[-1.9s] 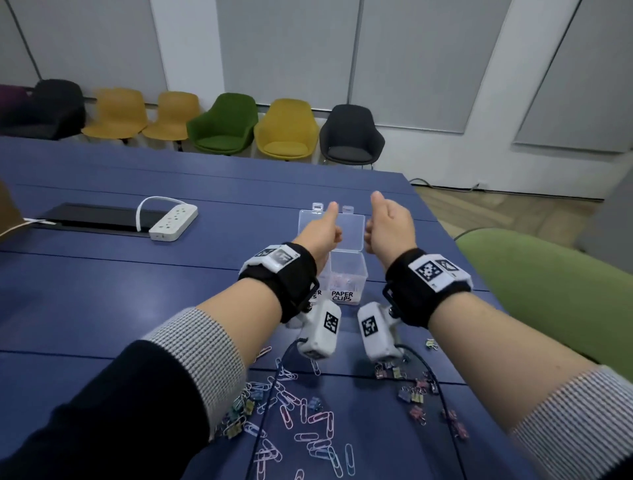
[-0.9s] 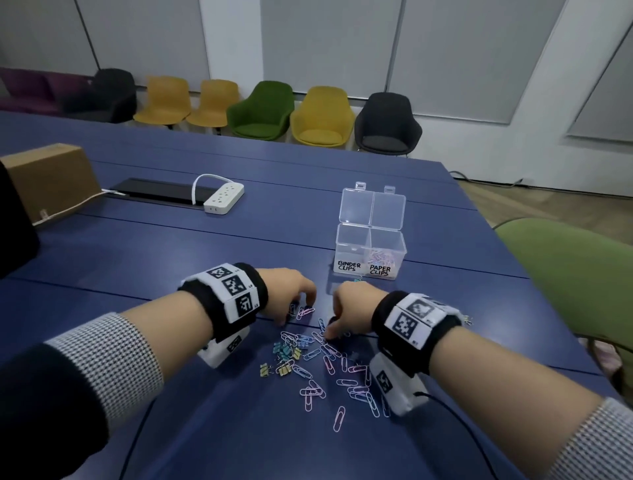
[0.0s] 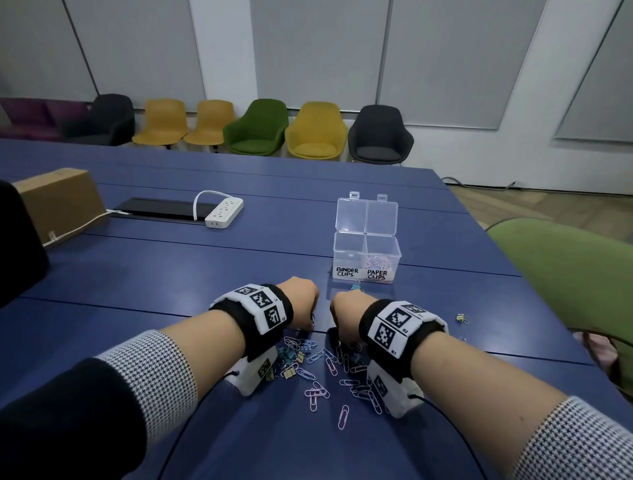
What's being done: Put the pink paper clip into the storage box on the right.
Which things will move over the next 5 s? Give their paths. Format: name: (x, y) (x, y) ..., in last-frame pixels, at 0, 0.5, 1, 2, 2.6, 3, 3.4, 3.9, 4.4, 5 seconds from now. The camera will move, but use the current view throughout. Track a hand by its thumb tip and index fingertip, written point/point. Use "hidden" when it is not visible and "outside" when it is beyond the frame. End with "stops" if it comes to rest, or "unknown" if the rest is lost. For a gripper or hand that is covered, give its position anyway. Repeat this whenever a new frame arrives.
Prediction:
bunch of pink and blue paper clips: hidden (322, 328) (283, 288) hidden hidden (281, 328) hidden hidden hidden hidden
bunch of pastel paper clips: hidden hidden (398, 320) hidden hidden (419, 342) hidden hidden hidden hidden
left hand: (313, 324)/(307, 310) (311, 321)/(318, 323) (283, 281)/(293, 273) (323, 390)/(322, 380) (321, 365)/(308, 369) (287, 319)/(290, 318) (299, 384)/(305, 360) (326, 380)/(323, 362) (322, 369)/(312, 360) (320, 365)/(306, 365)
right hand: (342, 332)/(345, 322) (357, 326)/(358, 319) (382, 292)/(394, 306) (352, 386)/(354, 380) (362, 350)/(368, 357) (405, 336)/(408, 338) (382, 399)/(392, 397) (370, 369)/(360, 361) (366, 377)/(367, 373) (368, 383)/(371, 377)

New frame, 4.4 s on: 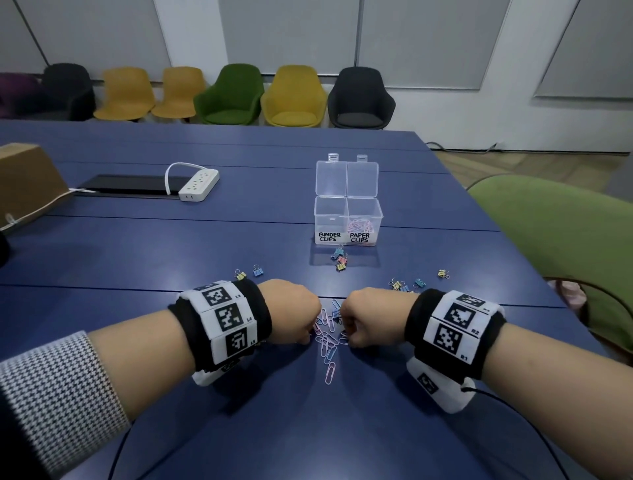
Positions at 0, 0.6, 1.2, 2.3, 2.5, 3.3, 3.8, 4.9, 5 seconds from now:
left hand: (307, 332)/(297, 324) (305, 328)/(291, 329) (304, 243)/(307, 251) (323, 180)/(329, 194) (296, 270)/(298, 265) (245, 317)/(252, 311) (221, 301)/(234, 307) (258, 330)/(256, 318) (260, 332)/(261, 327)
right hand: (351, 335)/(352, 332) (353, 340)/(356, 336) (384, 269)/(387, 264) (354, 166)/(356, 177) (328, 250)/(330, 249) (347, 295)/(347, 292) (278, 344)/(271, 338) (332, 288)/(325, 291) (303, 299)/(295, 297)

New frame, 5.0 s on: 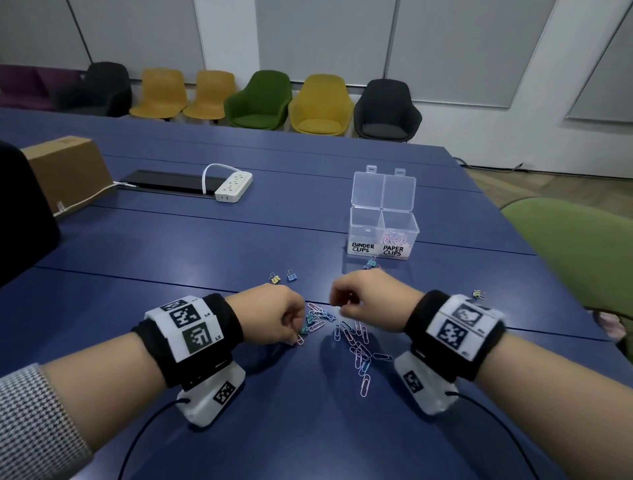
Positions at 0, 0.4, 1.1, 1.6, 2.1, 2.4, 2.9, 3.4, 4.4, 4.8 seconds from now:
pink paper clip: (365, 386) (365, 386) (365, 386) (365, 386) (365, 386) (365, 386) (365, 386) (365, 386) (350, 376) (350, 376)
bunch of pink paper clips: hidden hidden hidden hidden hidden hidden (324, 308) (317, 288) hidden hidden
left hand: (297, 336)/(298, 331) (267, 315)/(272, 329) (292, 307)/(295, 310) (308, 338)/(318, 308) (313, 318)/(313, 320) (315, 313)/(312, 316) (324, 313)/(313, 317) (322, 289)/(336, 280) (362, 362)/(328, 351) (342, 344)/(319, 346)
right hand: (340, 307)/(332, 305) (308, 318)/(300, 315) (332, 307)/(318, 311) (337, 316)/(328, 314) (352, 326)/(347, 324) (347, 330)/(349, 324) (397, 286)/(409, 282) (379, 303)/(374, 311) (373, 347)/(380, 345) (378, 350)/(395, 352)

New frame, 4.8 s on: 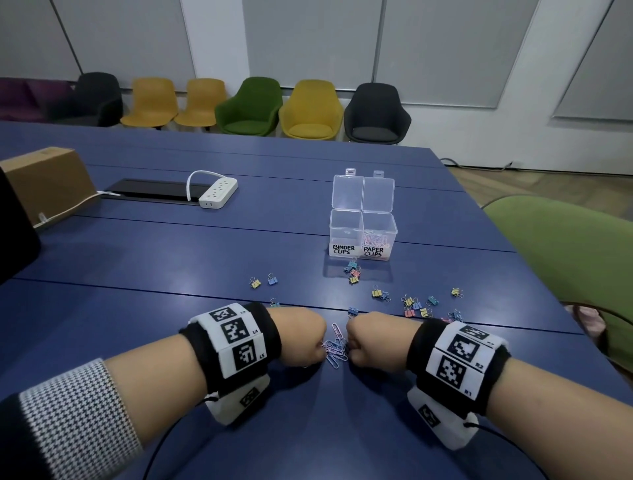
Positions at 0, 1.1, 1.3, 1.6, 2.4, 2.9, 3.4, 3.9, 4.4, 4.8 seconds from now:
bunch of blue paper clips: hidden (384, 314) (382, 318) (384, 319) hidden hidden (394, 326) hidden hidden hidden
left hand: (321, 345)/(299, 348) (325, 292)/(330, 298) (344, 319)/(342, 323) (336, 348)/(338, 326) (319, 350)/(315, 344) (314, 340)/(296, 345) (304, 295)/(296, 310) (318, 367)/(296, 350) (319, 351)/(309, 344) (320, 352)/(306, 353)
right hand: (356, 350)/(371, 351) (369, 295)/(378, 306) (363, 306)/(368, 304) (357, 297)/(370, 308) (340, 342)/(355, 344) (357, 348)/(359, 342) (374, 308)/(374, 311) (355, 353)/(361, 342) (341, 330)/(345, 327) (351, 347)/(366, 350)

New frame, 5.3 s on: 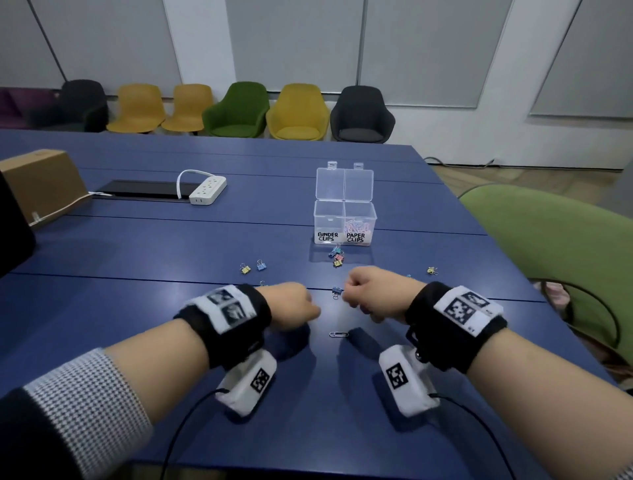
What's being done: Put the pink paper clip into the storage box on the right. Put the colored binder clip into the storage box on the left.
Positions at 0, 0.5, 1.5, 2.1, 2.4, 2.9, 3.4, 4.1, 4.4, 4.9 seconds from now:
handful of colored binder clips: hidden hidden hidden (245, 298) (245, 298) (296, 288) (302, 281) (312, 270) (316, 266) (324, 268)
handful of colored binder clips: hidden (413, 294) (413, 294) (413, 294) (413, 294) (394, 290) (361, 283) (388, 288) (401, 291) (376, 275)
left hand: (311, 311)/(304, 326) (308, 294)/(306, 299) (352, 162)/(363, 185) (267, 223)/(272, 221) (230, 319)/(227, 279) (307, 313)/(304, 285) (350, 302)/(347, 287) (333, 292)/(338, 290) (318, 259)/(315, 254) (334, 264)/(334, 261)
right hand: (348, 297)/(350, 304) (336, 333)/(346, 336) (369, 178)/(368, 180) (394, 219)/(394, 225) (455, 303)/(457, 282) (393, 315)/(397, 291) (374, 296)/(371, 287) (383, 308)/(382, 300) (382, 287)/(388, 282) (364, 269)/(372, 270)

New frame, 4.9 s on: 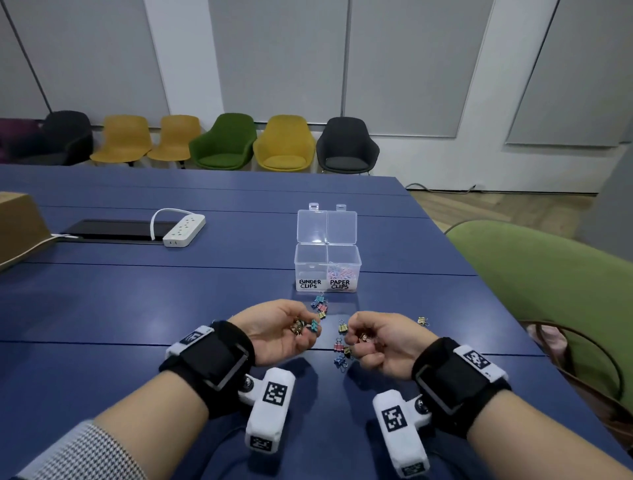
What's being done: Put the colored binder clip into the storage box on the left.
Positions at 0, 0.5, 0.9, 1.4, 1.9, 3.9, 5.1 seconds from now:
handful of colored binder clips: (306, 327) (301, 238) (306, 254) (312, 274) stops
handful of colored binder clips: (362, 339) (364, 262) (319, 242) hidden hidden hidden hidden
left hand: (315, 324)/(315, 321) (309, 216)/(312, 229) (279, 219)/(287, 236) (243, 337)/(228, 320) (317, 338)/(322, 324) (303, 220)/(308, 222) (305, 330)/(310, 326)
right hand: (349, 328)/(357, 331) (348, 266)/(350, 267) (307, 227)/(311, 236) (425, 295)/(426, 298) (363, 347)/(365, 327) (333, 223)/(329, 229) (367, 342)/(361, 340)

